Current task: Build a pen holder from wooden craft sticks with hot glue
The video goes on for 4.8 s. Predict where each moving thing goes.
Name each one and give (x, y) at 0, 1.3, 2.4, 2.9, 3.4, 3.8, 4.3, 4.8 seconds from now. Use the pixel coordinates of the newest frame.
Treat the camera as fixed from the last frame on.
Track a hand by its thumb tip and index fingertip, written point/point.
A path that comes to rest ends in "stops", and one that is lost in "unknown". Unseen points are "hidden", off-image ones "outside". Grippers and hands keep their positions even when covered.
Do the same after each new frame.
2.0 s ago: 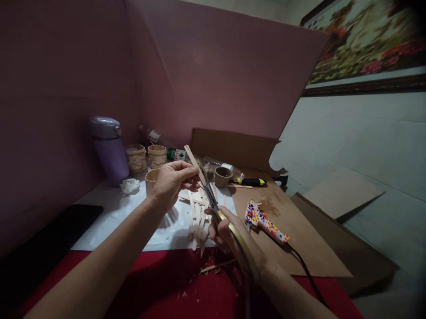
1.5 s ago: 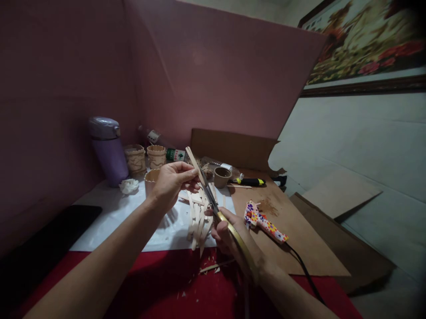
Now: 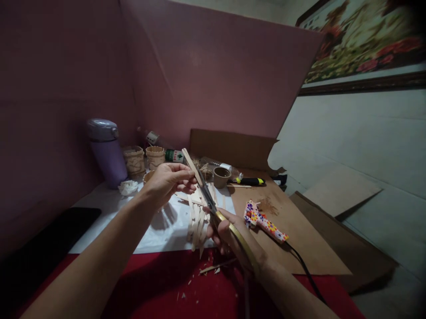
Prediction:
gold-handled scissors: (219, 215) (219, 216) (215, 217) (212, 219) (211, 221) (212, 221) (210, 223) (209, 222)
wooden craft stick: (193, 167) (193, 167) (194, 168) (188, 172) (189, 174) (189, 175) (188, 178) (189, 181)
left hand: (198, 173)/(193, 177) (198, 175)/(193, 178) (197, 177)/(193, 180) (190, 166)/(185, 172) (191, 170)/(185, 174) (192, 170)/(185, 174) (188, 161)/(182, 170) (190, 165)/(181, 172)
right hand: (221, 218)/(202, 211) (214, 220)/(204, 216) (213, 222)/(202, 224) (211, 226)/(199, 226) (219, 220)/(197, 224) (217, 221)/(199, 227) (212, 224)/(199, 229) (218, 224)/(196, 228)

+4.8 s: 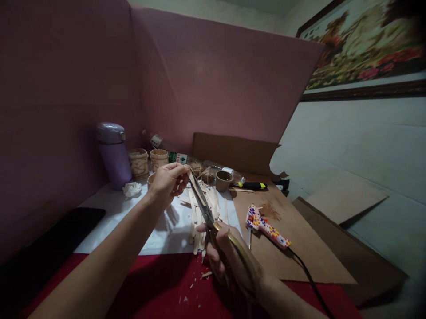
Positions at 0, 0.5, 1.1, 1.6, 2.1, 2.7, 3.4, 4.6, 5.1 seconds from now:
left hand: (194, 168)/(185, 175) (196, 168)/(185, 175) (192, 166)/(183, 174) (196, 169)/(186, 176) (196, 171)/(187, 176) (197, 171)/(186, 178) (197, 169)/(189, 175) (199, 176)/(189, 182) (197, 178)/(190, 183)
right hand: (222, 226)/(199, 230) (216, 228)/(201, 235) (220, 226)/(200, 230) (223, 228)/(201, 233) (212, 231)/(205, 240) (216, 227)/(202, 232) (206, 232)/(204, 239) (214, 228)/(204, 229) (204, 230)/(206, 235)

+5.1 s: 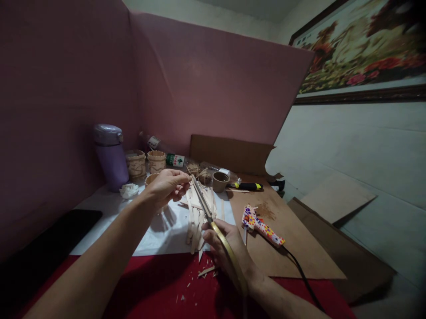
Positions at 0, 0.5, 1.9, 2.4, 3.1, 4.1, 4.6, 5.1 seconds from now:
gold-handled scissors: (212, 223) (211, 221) (215, 223) (214, 226) (216, 223) (215, 222) (217, 220) (218, 208)
left hand: (194, 179)/(188, 184) (192, 179)/(187, 184) (198, 184)/(190, 187) (197, 184)/(191, 188) (198, 186)/(191, 190) (199, 187)/(190, 192) (201, 189)/(194, 192) (193, 173)/(185, 177)
right hand: (201, 229)/(203, 235) (209, 228)/(200, 228) (212, 224)/(205, 234) (201, 224)/(204, 235) (211, 220)/(203, 227) (209, 220)/(205, 230) (210, 220)/(209, 231) (206, 217)/(213, 210)

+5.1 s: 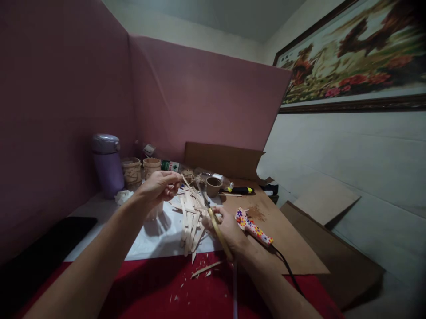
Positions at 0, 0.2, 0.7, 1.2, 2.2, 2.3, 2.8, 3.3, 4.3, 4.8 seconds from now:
gold-handled scissors: (210, 211) (205, 213) (205, 211) (204, 211) (210, 237) stops
wooden craft stick: (186, 183) (186, 184) (183, 192) (186, 201) (194, 220) (192, 222) (199, 208) (195, 211) (198, 221) (199, 225)
craft stick pen holder: (154, 210) (154, 210) (154, 210) (154, 210) (155, 201) (156, 202) (178, 210) (183, 219) (186, 226) (189, 227)
left hand: (187, 178)/(179, 182) (185, 179)/(178, 183) (185, 190)/(176, 193) (190, 200)/(182, 205) (162, 211)/(158, 195) (165, 205)/(163, 194) (182, 207)/(190, 205) (190, 216)/(195, 213) (197, 229)/(198, 213) (197, 231)/(198, 215)
right hand: (199, 219)/(207, 214) (205, 223)/(203, 220) (207, 217)/(208, 216) (209, 213)/(209, 216) (195, 223)/(193, 223) (194, 226)/(193, 223) (194, 214)/(200, 209) (190, 207)/(196, 191) (201, 205)/(196, 200) (195, 206)/(194, 200)

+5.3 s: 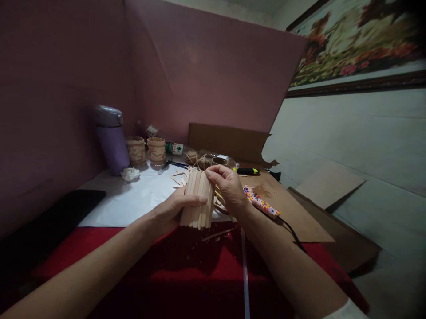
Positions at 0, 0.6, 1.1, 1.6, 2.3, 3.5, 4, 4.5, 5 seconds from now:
left hand: (209, 199)/(209, 187) (210, 200)/(211, 188) (210, 200)/(213, 191) (211, 201)/(212, 190) (210, 199)/(209, 187) (208, 198)/(205, 184) (206, 196)/(205, 185) (201, 191)/(205, 183) (204, 194)/(204, 180)
right hand: (205, 171)/(206, 174) (206, 174)/(208, 179) (207, 171)/(209, 177) (207, 171)/(209, 176) (208, 168)/(208, 174) (205, 173)/(203, 171) (204, 175)/(198, 169) (210, 173)/(203, 159) (207, 178)/(198, 166)

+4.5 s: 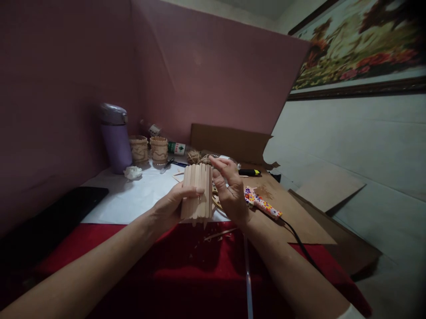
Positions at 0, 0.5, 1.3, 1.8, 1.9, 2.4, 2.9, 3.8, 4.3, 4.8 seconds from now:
wooden craft stick: (210, 188) (208, 191) (202, 182) (195, 178) (195, 178) (198, 178) (211, 169) (213, 190) (221, 185) hidden
craft stick pen holder: (197, 192) (196, 195) (192, 188) (188, 186) (188, 187) (188, 185) (181, 181) (179, 173) (173, 171) (176, 171)
left hand: (205, 190)/(207, 183) (208, 193)/(206, 179) (195, 184)/(199, 180) (193, 181)/(196, 183) (194, 182)/(195, 183) (193, 181)/(197, 182) (189, 173)/(191, 173) (172, 162)/(193, 160) (166, 159)/(189, 158) (173, 163)/(186, 161)
right hand: (214, 172)/(207, 158) (210, 177)/(202, 165) (209, 183)/(202, 175) (198, 199)/(193, 198) (198, 199)/(192, 200) (199, 201)/(194, 201) (223, 183)/(219, 180) (205, 193)/(196, 192) (214, 180)/(208, 175) (257, 195)/(254, 194)

